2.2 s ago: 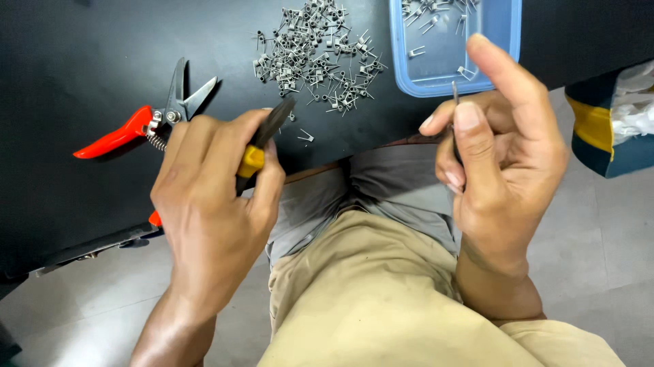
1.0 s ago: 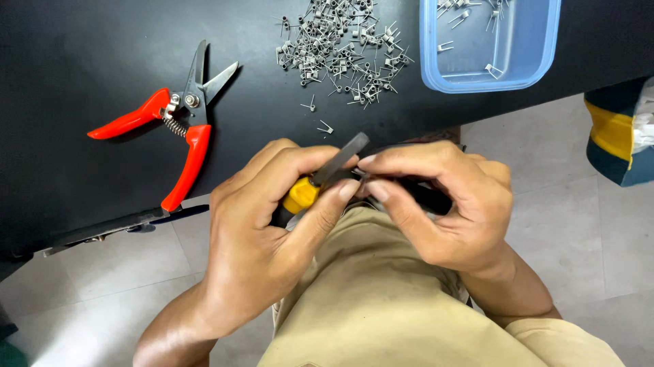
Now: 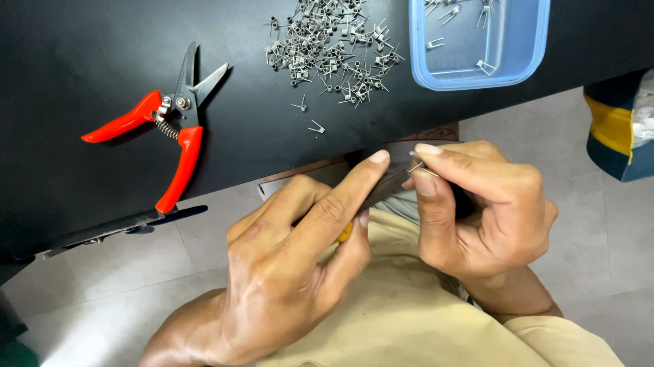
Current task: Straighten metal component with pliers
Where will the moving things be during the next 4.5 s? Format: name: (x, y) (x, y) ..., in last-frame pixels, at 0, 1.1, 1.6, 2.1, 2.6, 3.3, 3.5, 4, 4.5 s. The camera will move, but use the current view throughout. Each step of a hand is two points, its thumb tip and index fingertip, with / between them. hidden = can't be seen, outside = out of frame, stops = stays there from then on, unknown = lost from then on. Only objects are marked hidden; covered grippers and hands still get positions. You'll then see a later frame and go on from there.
yellow-handled flat pliers: (361, 209) (369, 206) (377, 202) (381, 202) (368, 216) (363, 210) (349, 204) (315, 132) (297, 141)
black-handled pin tool: (457, 194) (431, 202) (436, 202) (440, 207) (451, 204) (442, 202) (448, 199) (439, 162) (404, 167)
small metal torsion spring: (420, 163) (415, 166) (428, 170) (432, 171) (438, 174) (433, 177) (440, 172) hidden hidden
left hand: (354, 200)/(373, 161) (347, 192)/(382, 161) (350, 190)/(385, 156) (353, 193)/(388, 159) (353, 211)/(386, 185) (328, 197)/(370, 167) (327, 190)/(358, 157) (308, 133)/(312, 119) (289, 142)/(300, 122)
right hand: (425, 170)/(440, 155) (443, 179)/(434, 168) (448, 175)/(447, 169) (455, 178)/(450, 170) (451, 165)/(438, 177) (450, 169)/(455, 170) (460, 163)/(460, 167) (425, 142)/(411, 104) (388, 149)/(368, 128)

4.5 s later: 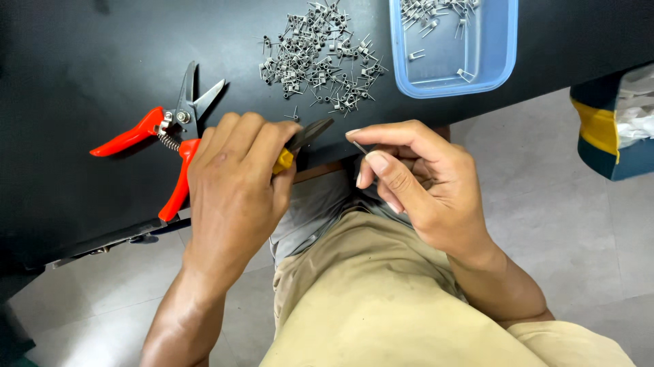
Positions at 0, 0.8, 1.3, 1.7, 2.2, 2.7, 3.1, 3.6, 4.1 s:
yellow-handled flat pliers: (290, 151) (294, 173) (330, 190) (349, 199) (360, 216) (346, 210) (362, 213) (361, 222) (354, 213)
black-handled pin tool: (389, 173) (401, 185) (434, 173) (436, 184) (449, 194) (421, 204) (423, 210) (434, 216) (433, 202)
small metal torsion spring: hidden (346, 168) (391, 149) (395, 158) (414, 173) (407, 172) (411, 180) (416, 189) (409, 176)
left hand: (282, 153)/(292, 134) (331, 169)/(331, 176) (335, 186)/(344, 140) (340, 197)/(353, 152) (342, 208)/(364, 172) (351, 207)/(357, 166) (342, 205)/(369, 172) (351, 214)/(373, 183) (333, 201)/(360, 168)
right hand: (373, 156)/(356, 138) (362, 181)/(363, 154) (389, 149)/(411, 142) (401, 170)/(418, 151) (424, 178)/(430, 167) (423, 181)/(415, 169) (432, 189)/(429, 179) (431, 181)/(423, 191) (418, 172)/(427, 173)

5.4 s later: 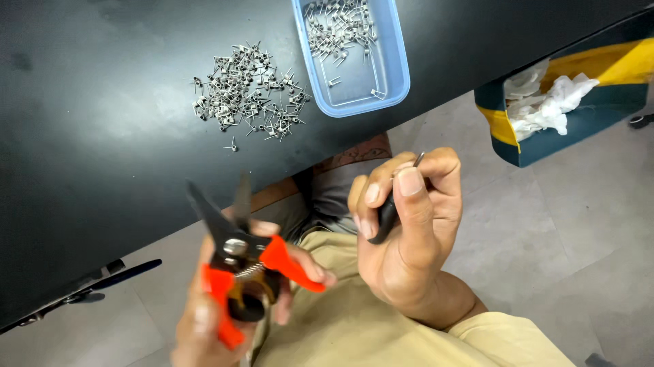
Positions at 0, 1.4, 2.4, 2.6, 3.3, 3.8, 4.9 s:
yellow-handled flat pliers: (248, 267) (113, 205) (227, 216) (252, 204) (285, 223) (281, 229) (294, 223)
black-handled pin tool: (389, 209) (390, 166) (325, 202) (340, 176) (363, 194) (356, 215) (362, 204)
red-handled shears: (236, 250) (121, 162) (97, 150) stops
small metal torsion spring: (233, 148) (233, 148) (288, 193) (304, 161) (331, 176) (331, 190) (349, 184)
left hand: (200, 316)/(271, 230) (154, 183)/(99, 163) (266, 194)/(269, 193) (274, 203)/(270, 177) (281, 224)/(287, 182) (280, 220)/(285, 187) (269, 209)/(297, 181)
right hand: (410, 175)/(413, 183) (388, 131)/(396, 87) (296, 193)/(285, 181) (306, 165)/(310, 155) (334, 181)/(344, 169) (344, 189)/(337, 186) (350, 169)/(346, 185)

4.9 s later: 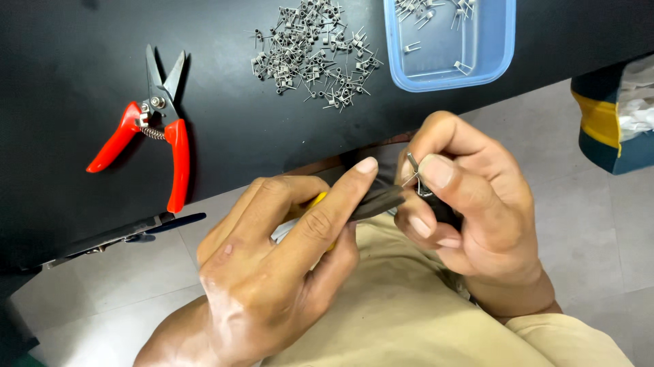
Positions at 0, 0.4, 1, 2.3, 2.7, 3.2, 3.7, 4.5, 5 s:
yellow-handled flat pliers: (353, 213) (350, 202) (330, 195) (256, 160) (238, 215) (266, 231) (294, 202) (336, 212) (328, 215)
black-handled pin tool: (434, 203) (433, 202) (435, 195) (365, 174) (374, 217) (385, 214) (422, 171) (429, 197) (415, 212)
small metal torsion spring: hidden hidden hidden hidden (311, 190) (335, 194) (374, 145) (389, 166) (383, 180)
left hand: (325, 192)/(364, 168) (324, 183)/(359, 153) (313, 179)/(335, 145) (275, 137)/(277, 137) (311, 195)/(297, 192) (314, 202)/(320, 202) (321, 204)/(326, 167) (330, 212)/(345, 166) (332, 210)/(343, 170)
right hand: (428, 160)/(417, 177) (429, 163)/(426, 172) (436, 160)/(443, 162) (344, 159)/(317, 136) (362, 198)/(322, 181) (362, 204)/(328, 186) (379, 151)/(374, 136) (400, 174)/(399, 155) (401, 178)/(393, 180)

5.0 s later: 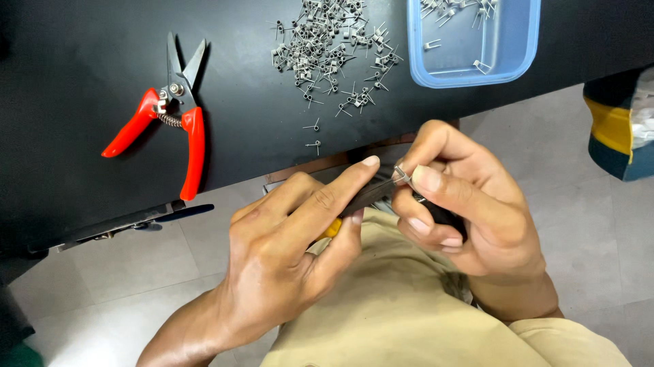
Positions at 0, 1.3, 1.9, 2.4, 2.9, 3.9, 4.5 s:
yellow-handled flat pliers: (346, 210) (364, 205) (322, 195) (305, 156) (315, 151) (326, 201) (355, 191)
black-handled pin tool: (434, 210) (438, 205) (446, 179) (415, 164) (391, 175) (420, 195) (452, 180)
small metal torsion spring: (404, 177) (424, 175) (435, 150) hidden hidden hidden hidden
small metal torsion spring: (317, 144) (317, 144) (317, 144) hidden hidden (374, 161) (410, 149)
left hand: (350, 205)/(365, 166) (341, 191)/(376, 159) (317, 183)/(332, 144) (307, 155)/(307, 143) (315, 145)/(313, 134) (332, 176)/(357, 166) (353, 194)/(367, 146)
right hand: (421, 176)/(414, 177) (436, 164)/(429, 176) (453, 142)/(454, 154) (399, 144)/(383, 112) (374, 153)/(352, 134) (395, 167)/(379, 153) (419, 160)/(434, 142)

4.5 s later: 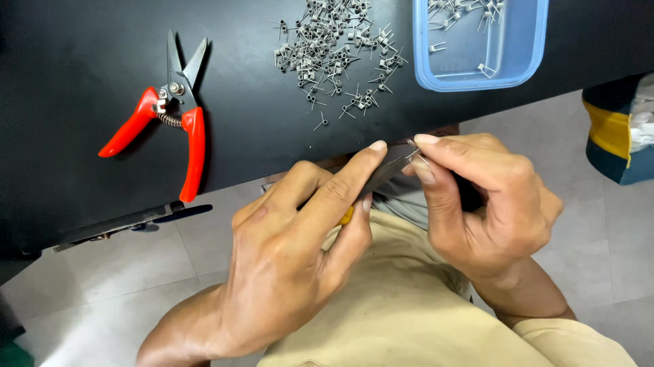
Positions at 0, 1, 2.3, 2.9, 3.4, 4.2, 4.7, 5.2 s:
yellow-handled flat pliers: (361, 194) (357, 209) (372, 203) (280, 137) (298, 169) (350, 191) (358, 215) (357, 216)
black-handled pin tool: (460, 183) (445, 198) (470, 203) (495, 138) (395, 196) (445, 184) (457, 194) (441, 203)
small metal torsion spring: (417, 152) (434, 159) (431, 168) hidden hidden hidden hidden hidden
small metal torsion spring: (324, 122) (324, 122) (324, 122) (324, 122) (355, 158) (396, 155) (418, 165) (435, 169)
left hand: (359, 196)/(374, 149) (350, 205)/(371, 163) (356, 189)/(384, 155) (293, 130)/(292, 116) (344, 159)/(341, 158) (347, 195)/(363, 146) (353, 212)/(371, 165) (360, 211)/(374, 169)
right hand: (426, 163)/(441, 145) (462, 175)/(442, 158) (438, 169)/(454, 166) (507, 95)/(530, 33) (374, 166)/(367, 169) (409, 164)/(410, 146) (431, 173)/(431, 159) (452, 186)/(439, 167)

